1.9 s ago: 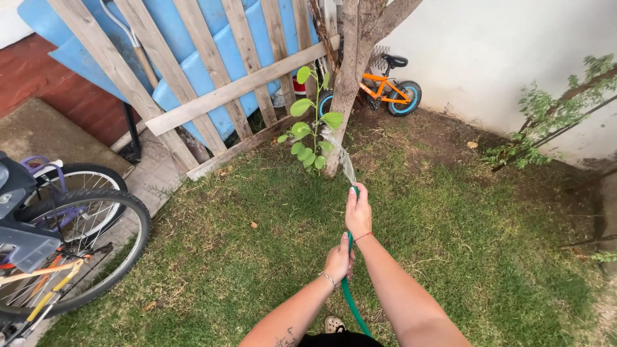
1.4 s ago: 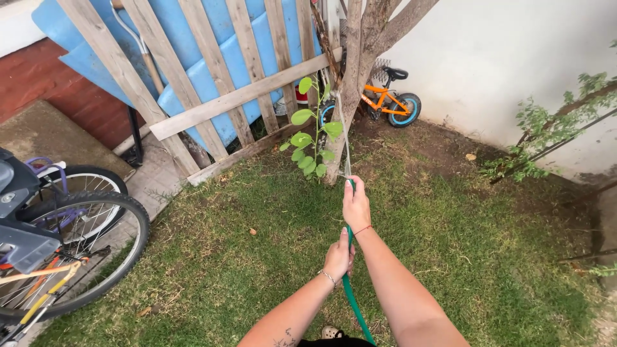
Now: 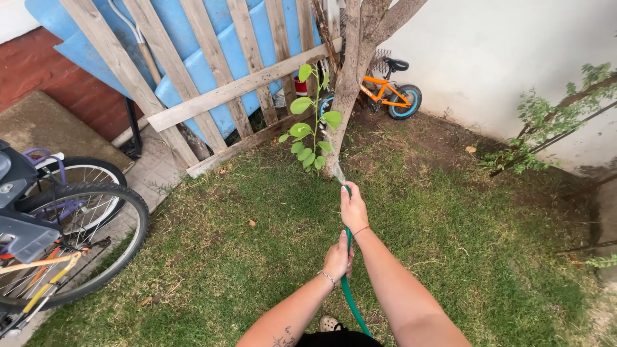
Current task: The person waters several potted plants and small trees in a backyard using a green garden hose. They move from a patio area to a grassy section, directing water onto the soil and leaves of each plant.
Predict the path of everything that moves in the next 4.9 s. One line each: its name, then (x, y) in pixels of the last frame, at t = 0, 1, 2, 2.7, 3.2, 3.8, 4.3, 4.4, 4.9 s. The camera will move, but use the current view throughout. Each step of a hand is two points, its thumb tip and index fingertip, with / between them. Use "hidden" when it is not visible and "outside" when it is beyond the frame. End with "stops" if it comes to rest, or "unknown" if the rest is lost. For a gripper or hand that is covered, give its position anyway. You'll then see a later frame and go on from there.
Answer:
green garden hose: (349, 234) (344, 242) (340, 249) (340, 254) (334, 253) (332, 250) (341, 259) (344, 262) (344, 264)
left hand: (342, 232)/(353, 255) (339, 239)/(351, 262) (335, 245)/(341, 271) (334, 251)/(340, 278) (329, 249)/(336, 275) (326, 247)/(334, 273) (336, 257)/(342, 282) (338, 259)/(345, 284) (338, 261)/(345, 287)
right hand: (342, 190)/(343, 185) (332, 198)/(331, 194) (343, 203)/(341, 199) (334, 210)/(329, 207) (331, 209)/(328, 208) (323, 207)/(320, 204) (337, 219)/(339, 216) (340, 222)/(340, 220) (335, 226)/(336, 225)

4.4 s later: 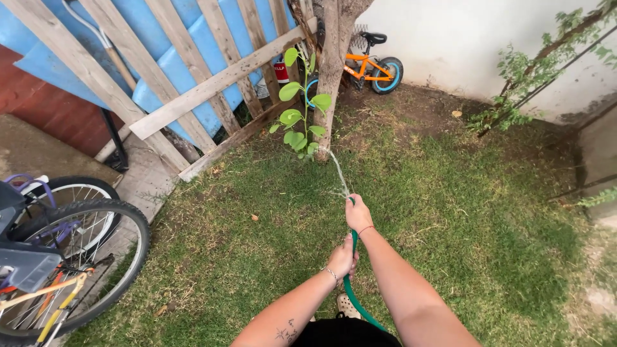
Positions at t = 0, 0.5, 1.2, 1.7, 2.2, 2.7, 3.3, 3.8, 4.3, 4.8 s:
green garden hose: (355, 237) (355, 239) (351, 241) (382, 250) (396, 259) (379, 267) (345, 294) (350, 314) (384, 322) (408, 338)
left hand: (348, 235)/(359, 258) (349, 238)/(359, 261) (346, 239)/(356, 263) (376, 248)/(386, 271) (391, 259)/(403, 283) (373, 267)/(389, 290) (341, 297)/(357, 321) (344, 315)/(358, 343) (377, 317)/(389, 345) (401, 338)/outside
right hand: (345, 199)/(345, 198) (341, 205)/(341, 204) (340, 205)/(337, 203) (375, 209)/(374, 205) (381, 218)/(376, 214) (361, 227)/(357, 221) (323, 254)/(319, 251) (325, 275)/(322, 270) (372, 278)/(369, 267) (387, 292)/(382, 280)

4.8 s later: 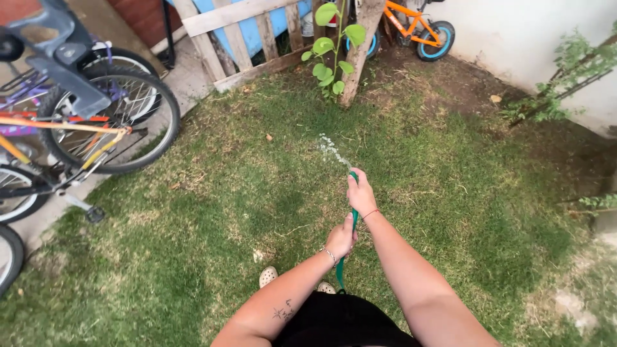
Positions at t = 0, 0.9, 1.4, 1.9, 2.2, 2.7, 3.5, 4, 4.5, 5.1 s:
green garden hose: (355, 218) (252, 262) (239, 298) (209, 339) outside outside outside outside outside outside
left hand: (349, 215)/(357, 240) (245, 259)/(261, 282) (231, 299)/(252, 321) (198, 343)/outside outside outside outside outside outside outside
right hand: (349, 177)/(350, 172) (235, 219)/(240, 209) (215, 254)/(223, 238) (178, 297)/(187, 278) (120, 333)/(127, 313) outside outside outside outside outside

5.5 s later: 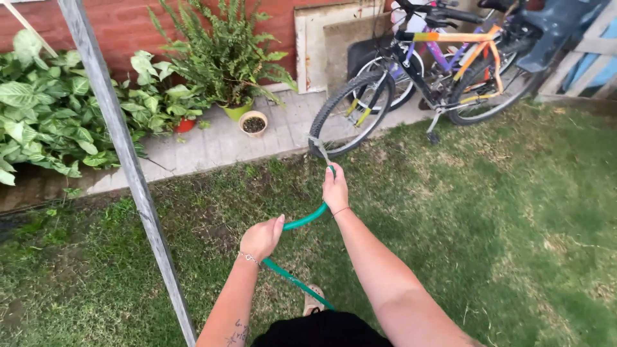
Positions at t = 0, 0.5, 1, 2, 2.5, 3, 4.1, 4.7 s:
green garden hose: (307, 220) (288, 187) (240, 153) (252, 152) (247, 152) (251, 152) (243, 150) (254, 144)
left hand: (282, 221)/(277, 231) (271, 190)/(276, 208) (222, 151)/(224, 172) (248, 158)/(250, 181) (244, 157)/(246, 181) (248, 157)/(249, 181) (243, 141)/(252, 159) (252, 133)/(259, 151)
right hand: (330, 169)/(329, 166) (295, 137)/(296, 135) (252, 110)/(255, 108) (247, 103)/(250, 103) (243, 99)/(248, 99) (247, 100)/(253, 98) (236, 101)/(241, 100) (257, 105)/(263, 105)

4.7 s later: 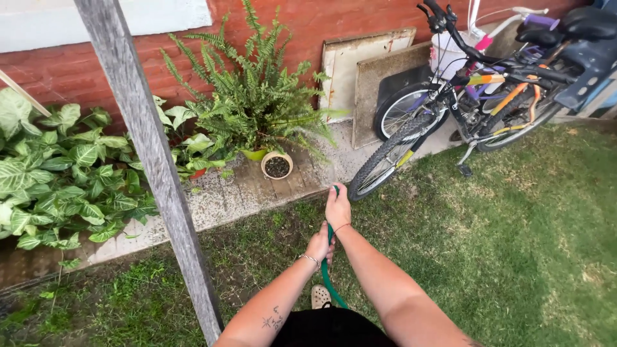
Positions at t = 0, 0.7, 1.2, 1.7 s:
green garden hose: (330, 234) (321, 232) (308, 241) (300, 247)
left hand: (325, 220)/(335, 242) (311, 221)/(328, 237) (298, 230)/(314, 245) (291, 235)/(306, 254)
right hand: (331, 188)/(333, 184) (294, 191)/(292, 188) (281, 198)/(279, 192) (278, 204)/(276, 202)

